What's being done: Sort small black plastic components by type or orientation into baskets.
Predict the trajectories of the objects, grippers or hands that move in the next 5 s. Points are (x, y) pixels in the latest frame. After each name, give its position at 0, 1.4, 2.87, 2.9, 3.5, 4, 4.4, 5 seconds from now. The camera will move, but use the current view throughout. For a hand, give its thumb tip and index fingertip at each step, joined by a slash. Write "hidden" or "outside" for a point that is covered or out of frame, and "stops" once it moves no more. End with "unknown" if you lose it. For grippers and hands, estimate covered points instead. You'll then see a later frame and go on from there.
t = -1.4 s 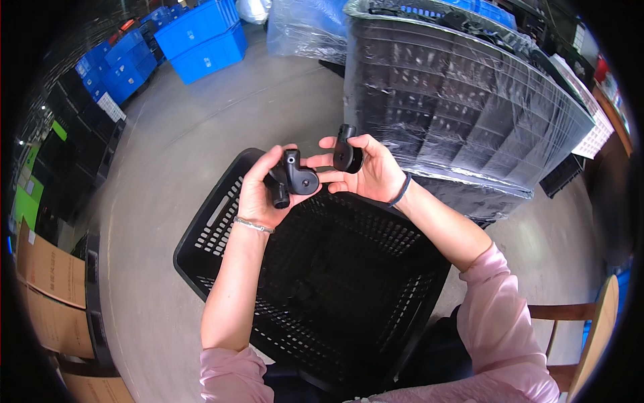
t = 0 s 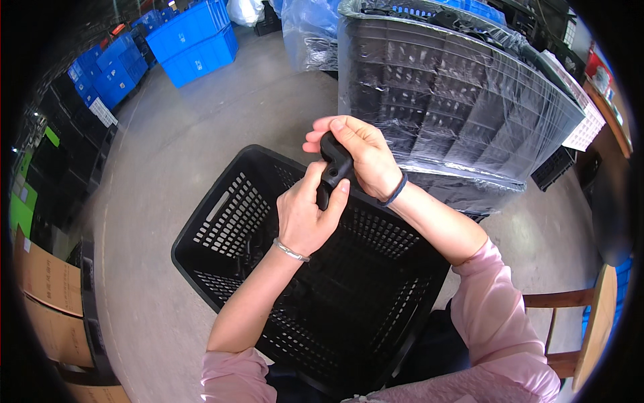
black plastic joint piece: (336, 159) (338, 143) (325, 131) (326, 129) (311, 146) (319, 141) (318, 135) hidden
black plastic joint piece: hidden hidden (265, 183) (265, 185) (303, 195) (283, 168) (280, 166) (280, 164)
left hand: (341, 182)/(331, 169) (326, 167)/(308, 165) (253, 145)/(265, 152) (256, 146)/(265, 151) (295, 132)/(326, 143) (313, 162)/(302, 127) (311, 155)/(296, 125) (258, 139)/(268, 141)
right hand: (336, 122)/(317, 123) (343, 162)/(325, 113) (335, 118)/(331, 111) (343, 112)/(339, 107) (334, 162)/(328, 144) (347, 149)/(343, 118) (338, 151)/(339, 124) (322, 116)/(337, 58)

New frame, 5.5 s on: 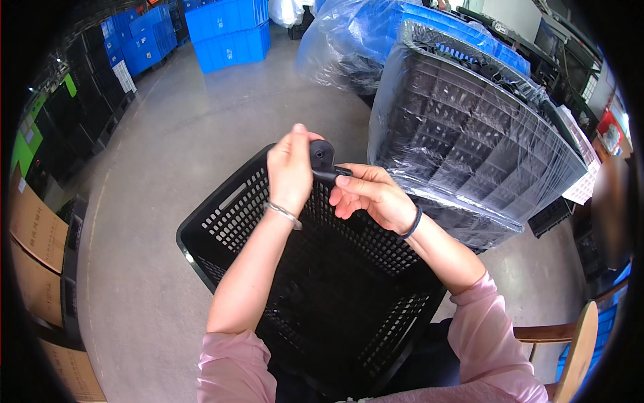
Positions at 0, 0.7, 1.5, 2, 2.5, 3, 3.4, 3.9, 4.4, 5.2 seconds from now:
black plastic joint piece: (323, 160) (343, 159) hidden hidden hidden hidden hidden hidden hidden hidden
black plastic joint piece: hidden hidden hidden hidden (275, 215) (292, 172) (297, 165) (300, 172) (320, 158) hidden
left hand: (300, 125)/(316, 143) (315, 130)/(332, 143) (239, 84)/(251, 95) (167, 130)/(186, 130) (209, 168)/(215, 166) (288, 183)/(288, 169) (301, 159)/(295, 140) (270, 143)/(298, 148) (288, 136)/(302, 124) (141, 126)/(166, 121)
right hand: (342, 179)/(327, 175) (359, 170)/(353, 139) unknown

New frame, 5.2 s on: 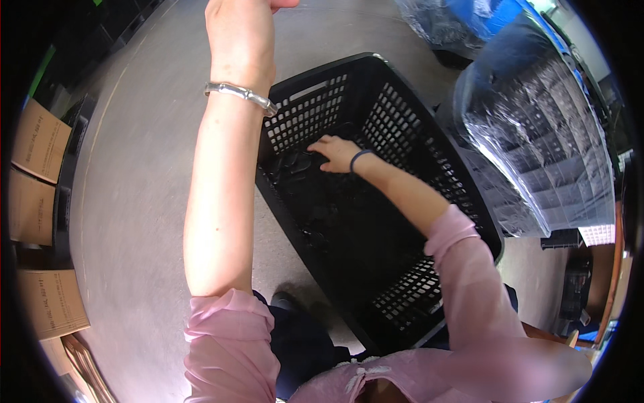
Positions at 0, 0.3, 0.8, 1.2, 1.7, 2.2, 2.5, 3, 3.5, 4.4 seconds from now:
black plastic joint piece: hidden hidden (308, 177) (395, 99) (409, 92) (412, 87) (417, 88) (432, 79) (573, 62) hidden
left hand: outside outside (322, 9)/(335, 26) (416, 95)/(404, 70) (386, 28)/(398, 58) (405, 46)/(402, 60) (433, 75)/(413, 66) (411, 27)/(421, 58) (352, 11)/(368, 59) outside
right hand: (323, 168)/(309, 149) (308, 187)/(295, 171) (313, 184)/(311, 178) (398, 115)/(375, 129) (418, 117)/(432, 104) (424, 115)/(426, 97) (414, 118)/(436, 94) (450, 99)/(427, 85) (585, 86)/(577, 79) (318, 166)/(320, 159)

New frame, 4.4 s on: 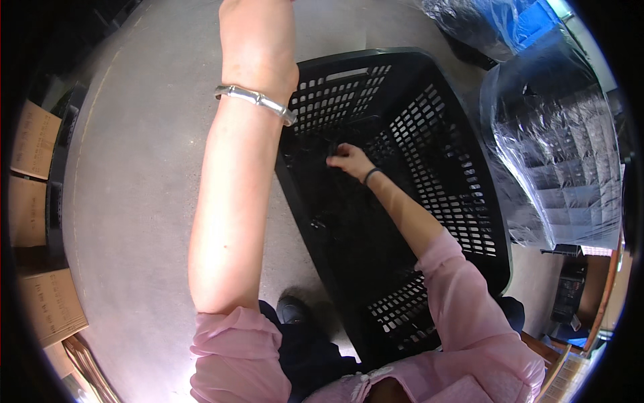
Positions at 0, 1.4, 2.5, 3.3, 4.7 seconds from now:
black plastic joint piece: (333, 152) (475, 97) hidden hidden hidden
left hand: outside (471, 76)/(461, 72) (335, 25)/(335, 28) (307, 74)/(272, 62) (437, 111)/(428, 127)
right hand: (327, 162)/(329, 154) (488, 110)/(471, 92) unknown

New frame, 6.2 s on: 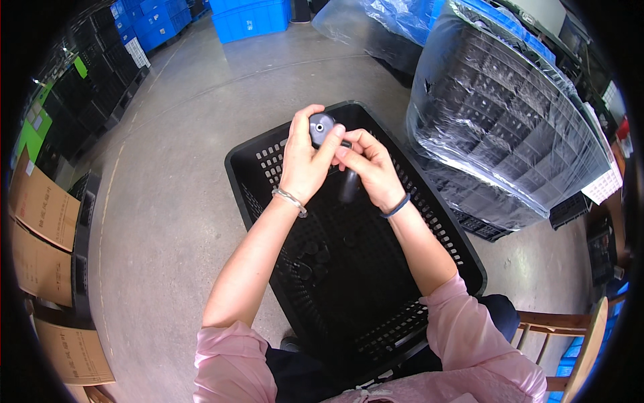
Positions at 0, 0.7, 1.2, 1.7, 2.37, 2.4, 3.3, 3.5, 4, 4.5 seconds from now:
black plastic joint piece: (323, 130) (342, 130) (359, 145) (360, 110) hidden hidden hidden hidden hidden hidden
black plastic joint piece: (349, 185) (368, 181) (380, 175) (386, 155) (395, 127) (393, 130) (387, 114) (394, 105) (409, 121) (394, 115)
left hand: (328, 120)/(322, 107) (312, 109)/(330, 113) (348, 127)/(362, 123) (320, 121)/(328, 128) (386, 167)/(381, 129) (382, 168)/(379, 133) (382, 142)/(375, 120) (374, 126)/(369, 101) (395, 145)/(395, 126) (372, 133)/(373, 110)
right hand: (339, 152)/(335, 136) (362, 134)/(336, 146) (379, 132)/(361, 115) (384, 122)/(389, 103) (414, 83)/(392, 89) (413, 85)/(389, 93) (416, 88)/(387, 98) (416, 98)/(392, 82) (425, 81)/(402, 110) (420, 104)/(389, 90)

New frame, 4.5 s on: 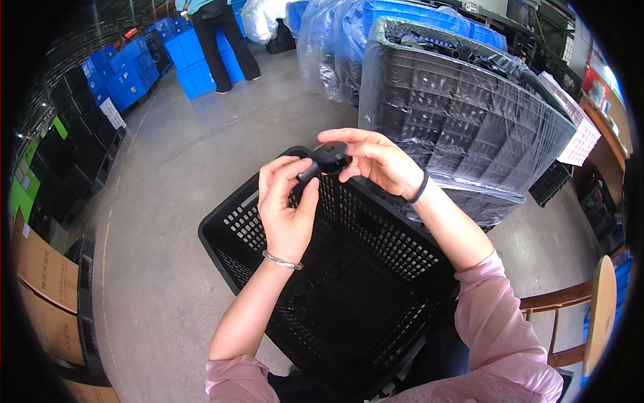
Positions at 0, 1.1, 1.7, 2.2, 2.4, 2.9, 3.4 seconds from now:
left hand: (313, 180)/(306, 160) (207, 157)/(214, 164) (247, 198)/(253, 205) (253, 206)/(260, 211) (251, 208)/(256, 214) (233, 201)/(243, 209) (233, 196)/(243, 200)

